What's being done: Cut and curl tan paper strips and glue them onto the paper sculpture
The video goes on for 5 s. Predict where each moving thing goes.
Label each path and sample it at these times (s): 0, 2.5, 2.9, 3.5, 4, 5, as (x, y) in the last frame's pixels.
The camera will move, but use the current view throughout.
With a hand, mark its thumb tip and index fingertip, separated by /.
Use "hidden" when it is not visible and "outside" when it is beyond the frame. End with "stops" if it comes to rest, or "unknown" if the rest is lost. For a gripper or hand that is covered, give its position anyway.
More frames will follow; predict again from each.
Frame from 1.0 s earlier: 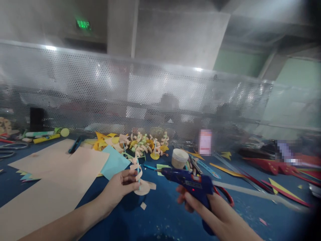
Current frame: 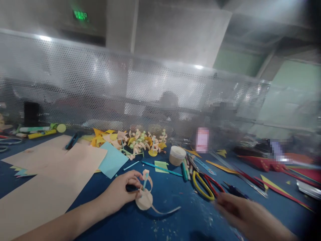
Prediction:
blue hot glue gun: (237, 193) hidden (174, 198) (165, 203) stops
left hand: (140, 196)/(143, 182) (143, 191)/(142, 188) (142, 193)/(143, 189) (142, 193)/(142, 190) (141, 193)/(143, 190) (143, 192)/(146, 189)

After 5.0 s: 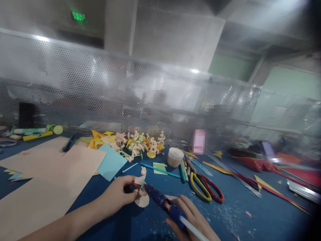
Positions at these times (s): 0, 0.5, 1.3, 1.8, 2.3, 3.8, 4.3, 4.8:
tan paper spiral sculpture with blue stem and round base: (142, 188) (142, 188) (142, 186) (142, 187) (142, 187) (141, 184) (138, 178) (138, 181)
blue hot glue gun: (166, 204) (193, 205) (243, 206) stops
left hand: (142, 194)/(145, 191) (142, 192)/(142, 191) (140, 193)/(140, 192) (139, 193)/(140, 193) (140, 192)/(142, 192) (143, 190)/(141, 180) (141, 182)/(136, 175) (139, 184)/(135, 177)

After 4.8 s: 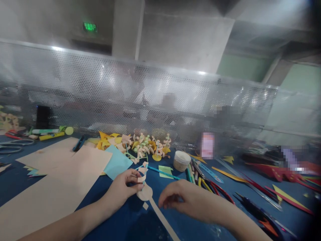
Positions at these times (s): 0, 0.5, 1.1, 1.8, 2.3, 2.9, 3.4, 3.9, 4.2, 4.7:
tan paper spiral sculpture with blue stem and round base: (144, 183) (147, 191) (146, 190) (146, 189) (147, 191) (147, 190) (149, 200) (150, 200) (145, 194) (144, 185)
left hand: (144, 186)/(141, 179) (139, 197)/(144, 189) (142, 203)/(140, 202) (146, 198)/(148, 195) (146, 201)/(147, 196) (146, 198)/(146, 196) (143, 199)/(148, 194) (146, 203)/(148, 196) (144, 196)/(147, 193) (145, 187)/(144, 185)
right hand: (176, 205)/(159, 211) (161, 222)/(150, 227) (139, 210)/(137, 210) (139, 177)/(144, 180) (147, 185)/(142, 181) (152, 190)/(149, 190) (157, 200)/(153, 204) (151, 202)/(149, 201) (148, 196)/(151, 202) (146, 186)/(145, 190)

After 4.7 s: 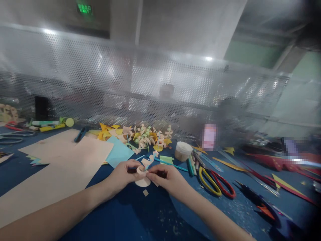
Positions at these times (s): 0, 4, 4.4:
tan paper spiral sculpture with blue stem and round base: (145, 173) (142, 165) (142, 165)

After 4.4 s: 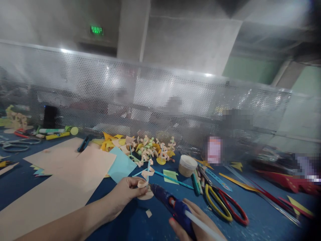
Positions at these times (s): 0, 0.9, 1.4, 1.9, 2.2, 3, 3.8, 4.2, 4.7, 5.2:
tan paper spiral sculpture with blue stem and round base: (146, 181) (147, 182) (149, 187) (153, 198) (151, 194) (161, 187) (155, 190) (151, 187) (145, 182) (144, 181)
left hand: (151, 189)/(150, 194) (152, 188)/(150, 191) (152, 196)/(147, 186) (152, 205)/(150, 186) (151, 201)/(149, 184) (150, 190)/(151, 181) (153, 195)/(153, 186) (150, 192)/(149, 183) (149, 185)/(148, 181) (150, 180)/(149, 186)

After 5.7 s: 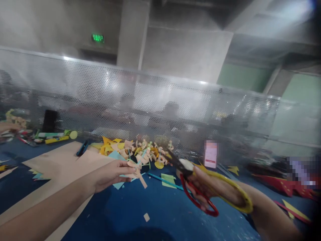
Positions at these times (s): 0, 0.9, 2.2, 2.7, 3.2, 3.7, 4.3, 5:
tan paper spiral sculpture with blue stem and round base: (134, 168) (139, 188) (142, 205) (137, 177) (143, 183) (143, 184) (146, 187) (147, 188)
scissors with yellow and red handles: hidden (185, 211) (190, 225) (219, 181) (216, 188) (213, 196) stops
left hand: (138, 170)/(140, 174) (139, 193)/(141, 198) (141, 210)/(142, 214) (140, 181)/(142, 185) (144, 186)/(146, 188) (145, 185)/(148, 185) (146, 189)/(147, 191) (140, 191)/(145, 176)

